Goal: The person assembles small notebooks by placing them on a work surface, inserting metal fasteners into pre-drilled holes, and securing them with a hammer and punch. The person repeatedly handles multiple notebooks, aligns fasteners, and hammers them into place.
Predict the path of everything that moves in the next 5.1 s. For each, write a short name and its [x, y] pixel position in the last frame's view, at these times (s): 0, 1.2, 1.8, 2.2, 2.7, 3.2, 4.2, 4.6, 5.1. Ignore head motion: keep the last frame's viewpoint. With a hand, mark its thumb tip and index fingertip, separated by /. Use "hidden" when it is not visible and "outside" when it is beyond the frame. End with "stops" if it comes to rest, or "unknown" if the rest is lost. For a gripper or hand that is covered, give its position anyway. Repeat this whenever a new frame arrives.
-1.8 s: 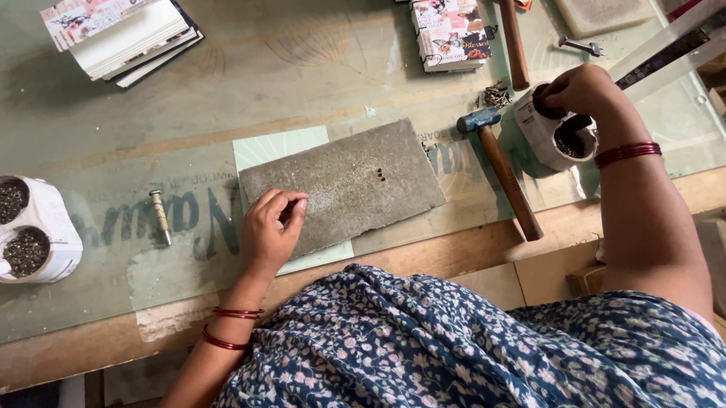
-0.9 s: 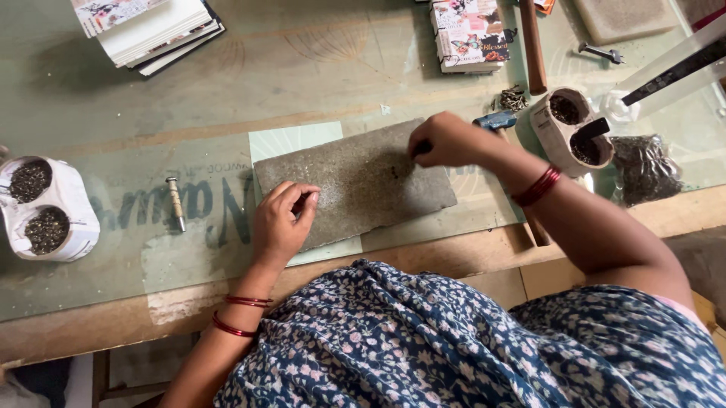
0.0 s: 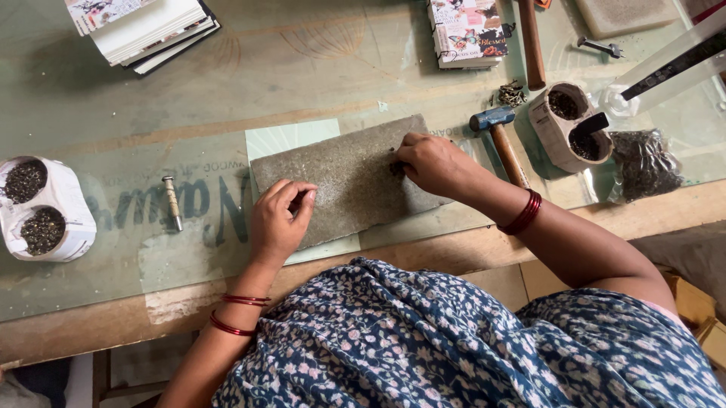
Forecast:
pink butterfly collage notebook: [130, 17] [130, 17] [130, 17] [136, 4] [213, 61] [235, 92] [292, 122] [304, 107] [286, 109]
black leather clasp strap: hidden hidden hidden hidden hidden [279, 100] [252, 182] [239, 219] [239, 219]
left hand: [312, 193]/[313, 191] [316, 195]/[316, 192] [272, 151]/[274, 149] [130, 21]/outside [208, 61]/[216, 52] [283, 118]/[284, 115] [287, 192]/[278, 159] [309, 176]/[314, 162] [290, 132]/[291, 119]
right hand: [406, 166]/[397, 162] [387, 182]/[400, 134] [384, 216]/[392, 156] [415, 199]/[411, 162] [341, 124]/[333, 95] [281, 64]/[277, 58] [410, 148]/[401, 137] [461, 152]/[460, 145] [437, 143]/[435, 141]

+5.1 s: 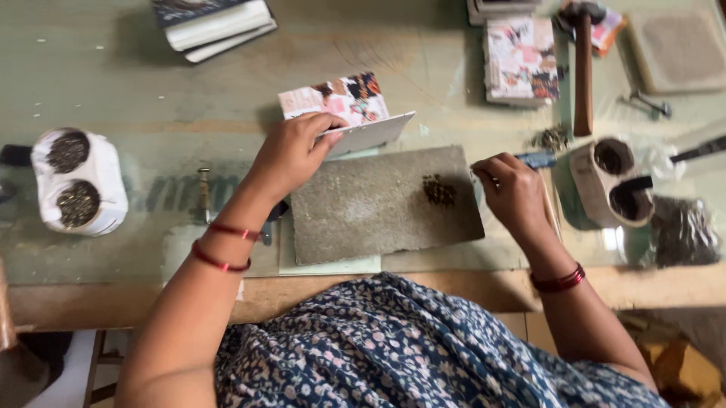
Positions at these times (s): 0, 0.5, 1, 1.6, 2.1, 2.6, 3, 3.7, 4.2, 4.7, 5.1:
pink butterfly collage notebook: [346, 116] [317, 128] [318, 129] [352, 120] [355, 117] [330, 132] [327, 131] [326, 126] [324, 148] [320, 151] [331, 137]
black leather clasp strap: [278, 211] [278, 211] [278, 211] [278, 211] [278, 211] [278, 211] [278, 211] [278, 211] [278, 211] [278, 211] [266, 193]
left hand: [340, 137]/[342, 124] [330, 127]/[333, 112] [334, 126]/[334, 110] [352, 128]/[353, 118] [352, 126]/[356, 111] [343, 127]/[351, 114] [342, 127]/[350, 114] [343, 128]/[350, 117] [344, 209]/[346, 203] [347, 240]/[347, 218] [349, 229]/[353, 213]
right hand: [476, 167]/[474, 165] [345, 128]/[347, 120] [347, 126]/[349, 118] [488, 169]/[490, 163] [482, 174]/[485, 170] [370, 135]/[368, 128] [361, 131]/[357, 122] [359, 128]/[364, 122] [371, 205]/[366, 194] [361, 214]/[351, 204] [275, 194]/[244, 162]

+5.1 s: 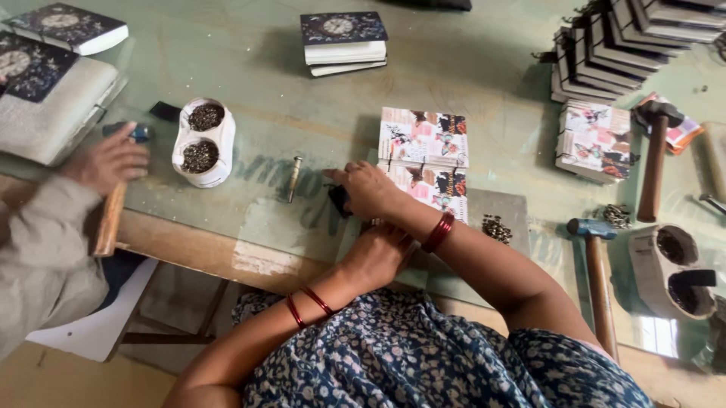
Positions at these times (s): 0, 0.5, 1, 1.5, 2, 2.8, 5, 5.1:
pink butterfly collage notebook: [423, 162] [415, 171] [419, 170] [426, 171] [424, 177] [422, 172] [441, 194] [417, 191]
black leather clasp strap: [339, 199] [455, 224] [426, 241] [425, 239] [424, 248] [427, 249] hidden hidden
left hand: [406, 250]/[413, 237] [407, 247]/[408, 233] [400, 244]/[411, 224] [407, 247]/[417, 224] [409, 256]/[420, 230] [412, 255]/[427, 226] [435, 266]/[442, 246] [428, 267]/[433, 249]
right hand: [346, 203]/[329, 169] [455, 231]/[453, 222] [437, 254]/[430, 237] [432, 253]/[425, 234] [536, 246]/[534, 241] [500, 236]/[503, 230] unknown

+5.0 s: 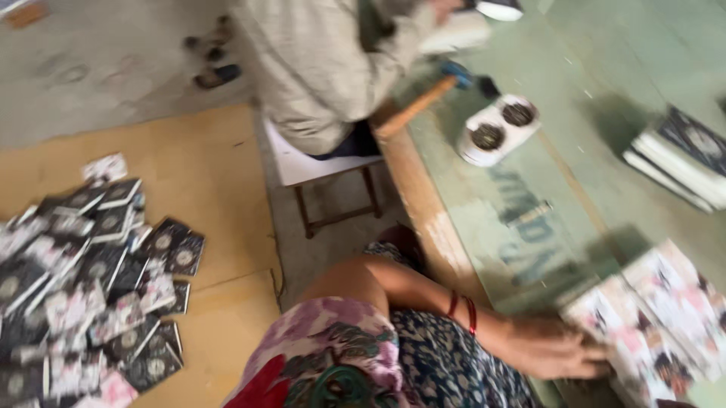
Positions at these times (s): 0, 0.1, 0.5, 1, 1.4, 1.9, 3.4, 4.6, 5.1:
pink butterfly collage notebook: [649, 323] [625, 297] [644, 306] [640, 298] [647, 320] [642, 305] [658, 301] [653, 301] [668, 302]
black leather clasp strap: hidden hidden [577, 365] [573, 360] [582, 374] [580, 364] [582, 346] [591, 349] [602, 352]
left hand: [569, 366]/[592, 360] [561, 361]/[581, 352] [552, 349]/[593, 350] [552, 347]/[590, 345] [565, 363]/[601, 357] [559, 358]/[597, 353] [557, 342]/[589, 346] [566, 364]/[574, 350] [572, 367]/[582, 356]

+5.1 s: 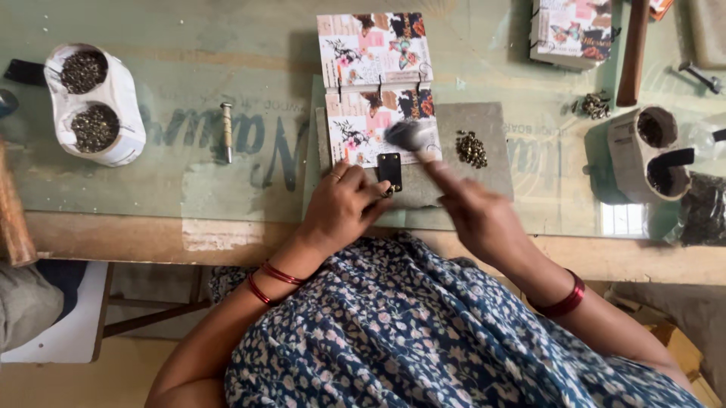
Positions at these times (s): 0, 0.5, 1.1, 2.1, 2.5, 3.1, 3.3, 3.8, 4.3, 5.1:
pink butterfly collage notebook: [378, 88] [375, 98] [375, 100] [375, 93] [383, 180] [621, 13] [607, 20] [565, 17] [584, 14] [583, 27]
black leather clasp strap: [390, 171] [389, 181] [386, 183] [384, 172] [442, 124] [540, 43] [556, 12] [517, 20] [546, 11] [538, 12]
blue-headed hammer with wooden handle: [445, 179] [435, 183] [443, 193] [620, 187] stops
dark notebook with clock cover: outside outside outside outside outside outside outside outside outside [331, 2]
left hand: [389, 206]/[385, 190] [390, 208]/[388, 188] [387, 211]/[385, 187] [392, 205]/[377, 175] [365, 198]/[355, 157] [422, 150]/[430, 103] [385, 164]/[388, 143] [358, 153]/[361, 136] [336, 105]/[335, 86] outside
right hand: [443, 201]/[434, 161] [440, 204]/[427, 164] [450, 212]/[443, 175] [412, 114]/[426, 101] [426, 211]/[446, 205] [645, 64]/[663, 55] [625, 47]/[631, 44] [589, 46]/[597, 48] [606, 49]/[627, 49] [439, 65]/[449, 33]

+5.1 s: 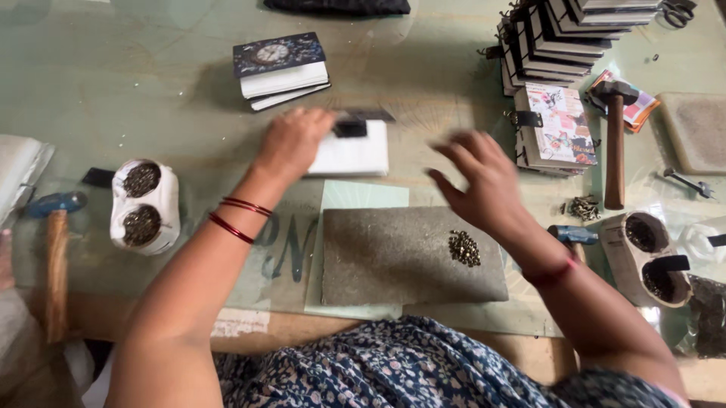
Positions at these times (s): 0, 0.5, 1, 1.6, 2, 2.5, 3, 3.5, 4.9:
dark notebook with clock cover: [344, 138] [341, 172] [347, 183] [399, 205] [450, 202] [450, 198] [448, 193] [405, 199] [406, 193]
black leather clasp strap: [351, 128] [372, 185] [345, 185] [320, 240] [320, 240] [320, 240] [320, 240] [320, 240] hidden
left hand: [319, 127]/[328, 120] [365, 188]/[367, 189] [334, 175]/[337, 167] [372, 236]/[384, 224] [395, 245]/[410, 233] [392, 226]/[403, 217] [396, 210]/[406, 202] [390, 186]/[393, 174] [402, 187]/[404, 177]
right hand: [433, 174]/[438, 151] [388, 147]/[388, 141] [405, 192]/[402, 187] [495, 231]/[490, 225] [529, 251]/[526, 245] [532, 251]/[530, 245] [530, 252]/[530, 249] [431, 214]/[434, 207] [494, 200]/[500, 197]

